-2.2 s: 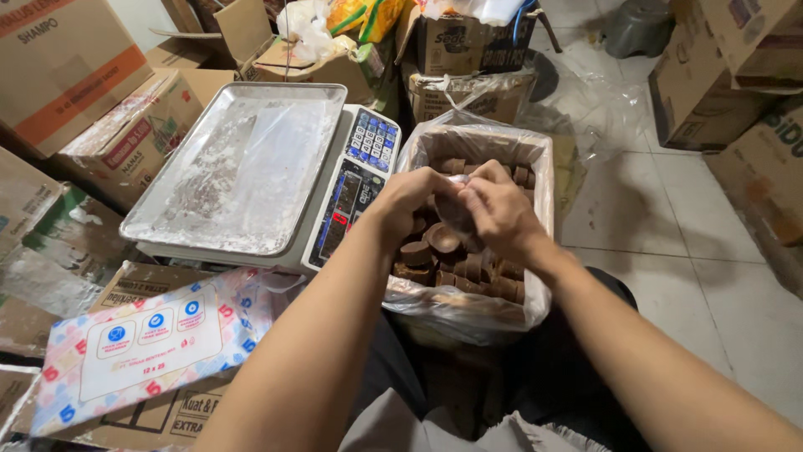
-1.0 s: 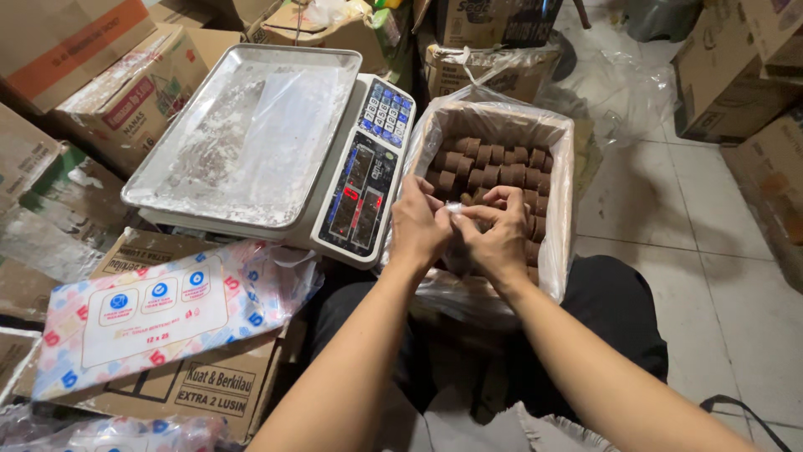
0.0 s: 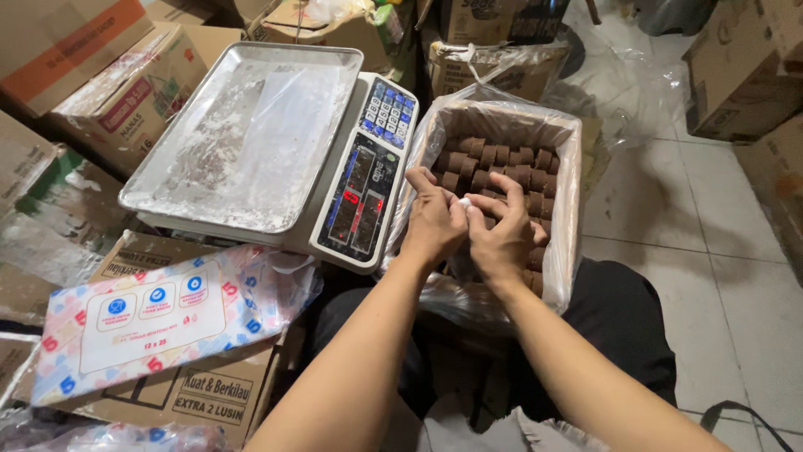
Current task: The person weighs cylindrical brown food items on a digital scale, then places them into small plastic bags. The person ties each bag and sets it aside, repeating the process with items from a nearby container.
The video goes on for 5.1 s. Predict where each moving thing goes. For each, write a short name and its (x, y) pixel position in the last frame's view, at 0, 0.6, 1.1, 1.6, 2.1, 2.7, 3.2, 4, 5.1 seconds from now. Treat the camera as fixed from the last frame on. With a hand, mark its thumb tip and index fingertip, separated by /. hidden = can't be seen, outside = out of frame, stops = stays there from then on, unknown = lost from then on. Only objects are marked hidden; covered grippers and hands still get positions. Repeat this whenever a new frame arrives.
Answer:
small filled plastic bag of brown cakes: (462, 246) (462, 248) (467, 248) (469, 250) (476, 248) (533, 211) (697, 191) hidden hidden
colorful printed pack of plastic bags: (167, 320) (167, 320) (167, 320) (167, 320) (167, 320) (167, 320) (167, 320) (167, 320) (149, 327)
left hand: (458, 196)/(432, 176) (448, 205)/(428, 187) (465, 216)/(460, 211) (465, 208)/(463, 206) (475, 219)/(478, 196) (521, 183)/(534, 161) (610, 189)/(604, 167) (556, 199)/(553, 187) (277, 271)/(258, 248)
right hand: (471, 209)/(493, 182) (468, 212)/(489, 198) (471, 213)/(470, 184) (475, 221)/(476, 216) (480, 205)/(482, 208) (548, 133)/(547, 177) (720, 138)/(718, 160) (599, 170)/(597, 174) (285, 268)/(284, 246)

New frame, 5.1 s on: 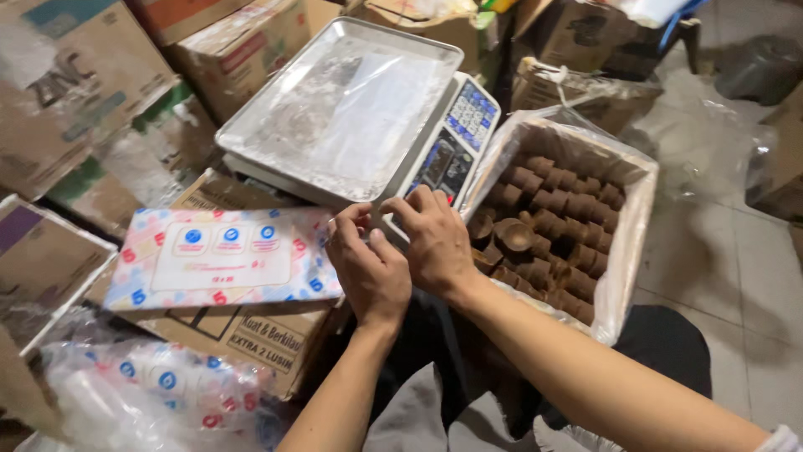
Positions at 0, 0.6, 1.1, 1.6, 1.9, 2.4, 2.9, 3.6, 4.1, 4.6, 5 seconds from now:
clear plastic bag: hidden (400, 222) (474, 203) (524, 212) (523, 215) (481, 215) (542, 247) (478, 231) (473, 219) (465, 224) (444, 226)
double stack of round brown cakes: hidden hidden hidden hidden hidden hidden hidden (519, 240) (511, 236) (513, 209) (377, 129)
left hand: (379, 233)/(368, 208) (373, 236)/(357, 205) (335, 219)/(304, 194) (583, 206)/(543, 204) (590, 236)/(571, 210) (511, 197)/(517, 200) (528, 222)/(520, 231) (456, 222)/(469, 208) (440, 218)/(460, 199) (435, 220)/(453, 203) (408, 224)/(424, 209)
right hand: (384, 232)/(387, 212) (419, 204)/(424, 207) (553, 176)/(557, 174) (580, 185)/(586, 189) (577, 196)/(597, 210) (584, 219)/(569, 223) (597, 223)/(589, 231) (535, 241)/(545, 229) (506, 237)/(510, 221) (511, 224)/(519, 189) (377, 126)/(386, 124)

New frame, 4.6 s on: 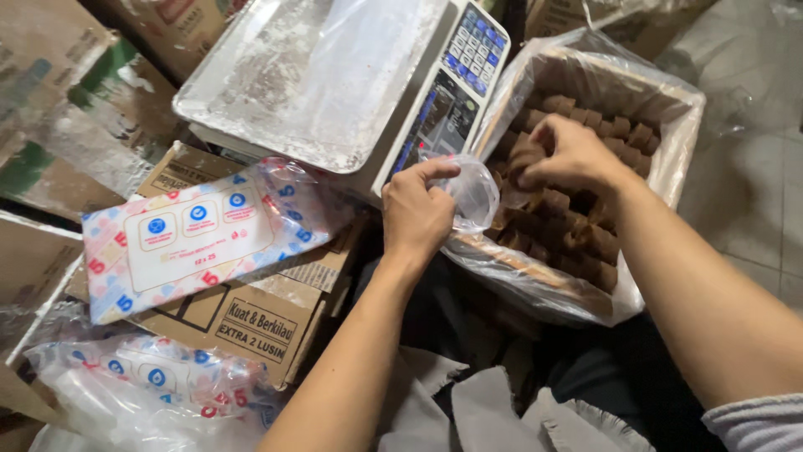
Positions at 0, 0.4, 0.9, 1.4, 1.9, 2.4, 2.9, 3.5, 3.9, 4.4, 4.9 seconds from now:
clear plastic bag: (468, 193) (441, 199) (448, 211) (471, 219) (471, 222) (455, 212) (464, 220) (494, 233) (500, 239) (490, 233) (461, 216)
double stack of round brown cakes: (527, 161) (351, 76) (342, 97) stops
double stack of round brown cakes: hidden hidden hidden hidden (549, 160) (368, 49) (372, 61) stops
left hand: (431, 191)/(453, 167) (397, 200)/(416, 177) (404, 216)/(426, 191) (430, 221)/(453, 194) (429, 224)/(452, 197) (413, 217)/(436, 188) (425, 229)/(447, 200) (454, 236)/(478, 209) (461, 244)/(485, 215) (447, 235)/(473, 209) (421, 223)/(445, 195)
right hand: (524, 181)/(535, 136) (347, 74)/(362, 68) (427, 65)/(438, 64) (530, 197)/(587, 182) (533, 149)/(575, 130) (364, 30)/(387, 36) (479, 71)/(483, 73) (515, 218)/(542, 213) (513, 229)/(526, 211) (529, 211)/(538, 200) (472, 1)/(460, 2)

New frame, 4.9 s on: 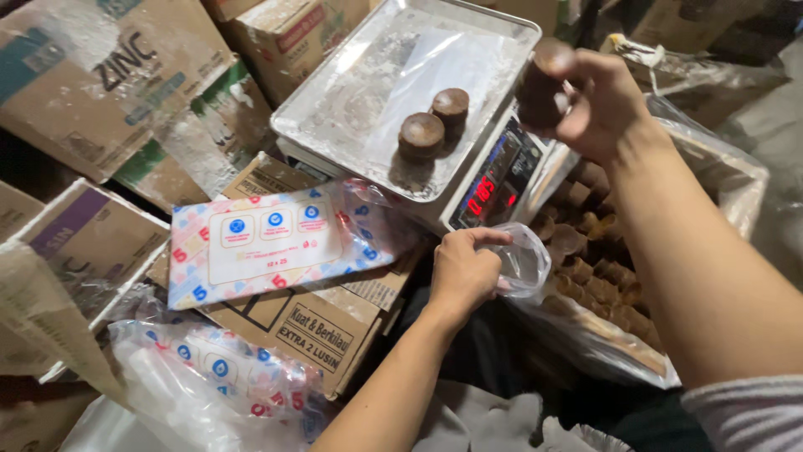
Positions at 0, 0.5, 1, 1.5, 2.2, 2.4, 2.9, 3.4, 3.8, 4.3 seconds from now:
clear plastic bag: (523, 261) (513, 264) (522, 267) (542, 280) (563, 291) (564, 291) (562, 295) (558, 293) (555, 290) (539, 280)
round brown cake: (537, 108) (465, 73) (467, 80) (476, 85) stops
round brown cake: (550, 65) (446, 51) (463, 40) (587, 74) (594, 256) (600, 250) hidden hidden hidden hidden
round brown cake: hidden hidden hidden hidden hidden hidden hidden hidden (571, 125) (424, 111)
left hand: (484, 262)/(508, 239) (473, 255)/(497, 237) (484, 261)/(504, 240) (503, 274)/(528, 256) (527, 286)/(549, 264) (526, 290)/(550, 271) (530, 288)/(547, 269) (523, 287)/(546, 270) (519, 284)/(539, 267) (509, 271)/(523, 254)
right hand: (559, 71)/(546, 70) (445, 41)/(441, 41) (469, 46)/(465, 26) (610, 50)/(588, 57) (596, 244)/(598, 252) (608, 220)/(602, 245) (597, 246)/(603, 254) (601, 231)/(624, 222) (598, 117)/(611, 111) (466, 74)/(470, 66)

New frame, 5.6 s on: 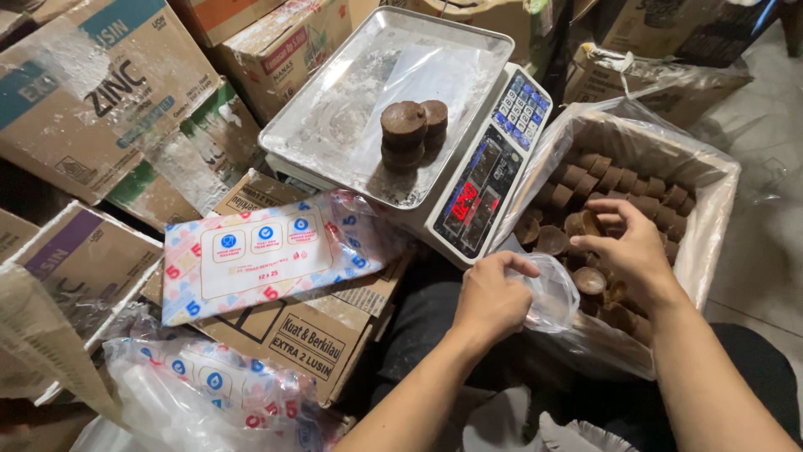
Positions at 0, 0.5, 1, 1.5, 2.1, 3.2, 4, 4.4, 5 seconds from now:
clear plastic bag: (550, 293) (549, 295) (538, 295) (515, 276) (506, 217) (562, 292) (554, 243) (511, 159) (555, 173)
double stack of round brown cakes: (433, 121) (433, 121) (433, 121) (431, 109) (471, 105) (572, 208) (528, 173) (440, 117) (424, 124)
left hand: (516, 289)/(532, 276) (513, 292)/(532, 277) (501, 291)/(518, 274) (481, 271)/(498, 253) (479, 143)/(461, 153) (569, 191)/(562, 230) (520, 143)/(535, 182) (458, 89)/(424, 147) (510, 104)/(472, 137)
right hand: (576, 242)/(591, 205) (578, 266)/(594, 240) (463, 144)/(460, 99) (429, 126)/(424, 80) (489, 102)/(475, 77) (585, 179)/(571, 191) (610, 239)/(614, 248) (599, 227)/(620, 214) (620, 229)/(640, 219)

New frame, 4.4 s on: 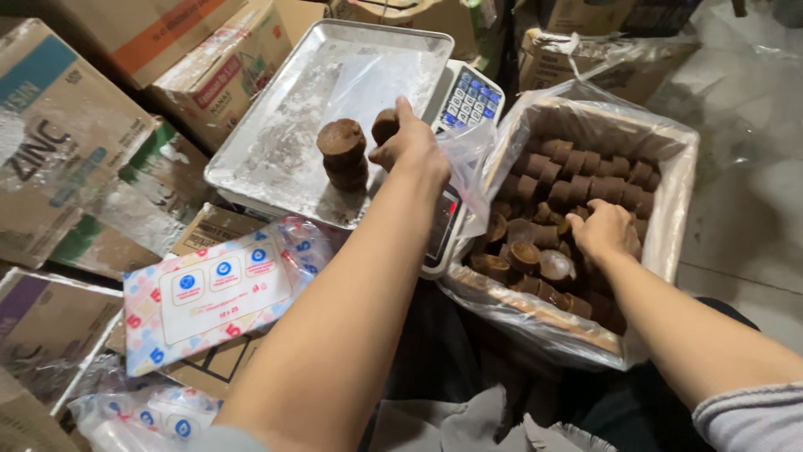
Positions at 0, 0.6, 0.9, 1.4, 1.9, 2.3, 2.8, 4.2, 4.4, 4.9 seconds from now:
clear plastic bag: (467, 161) (506, 174) (549, 247) (515, 268) (513, 279) (493, 260) (498, 252) (462, 261) (475, 259) (500, 256)
double stack of round brown cakes: (348, 169) (348, 169) (348, 169) (348, 169) (348, 169) (348, 169) (348, 169) (459, 173) (500, 166) (487, 232)
double stack of round brown cakes: (388, 127) (372, 135) stops
round brown cake: (340, 141) (340, 141) (340, 141) (340, 141) (340, 141) (340, 141) (340, 141) (457, 143) (505, 136) (534, 175)
round brown cake: (577, 221) (583, 220) (573, 180) (394, 88) (361, 121) stops
left hand: (402, 96)/(379, 158) (450, 109)/(421, 145) (519, 214)/(486, 201) (479, 252)/(493, 244) (481, 265)/(489, 251) (451, 241)/(457, 234) (465, 243)/(470, 219) (433, 219)/(450, 191) (481, 210)/(499, 174) (524, 204)/(532, 154)
right hand: (568, 218)/(587, 202) (589, 217)/(608, 205) (584, 170)/(606, 161) (409, 80)/(423, 69) (396, 118)/(397, 116) (494, 249)/(479, 244) (481, 237)/(471, 214) (419, 219)/(421, 130) (467, 208)/(468, 126) (532, 201)/(528, 158)

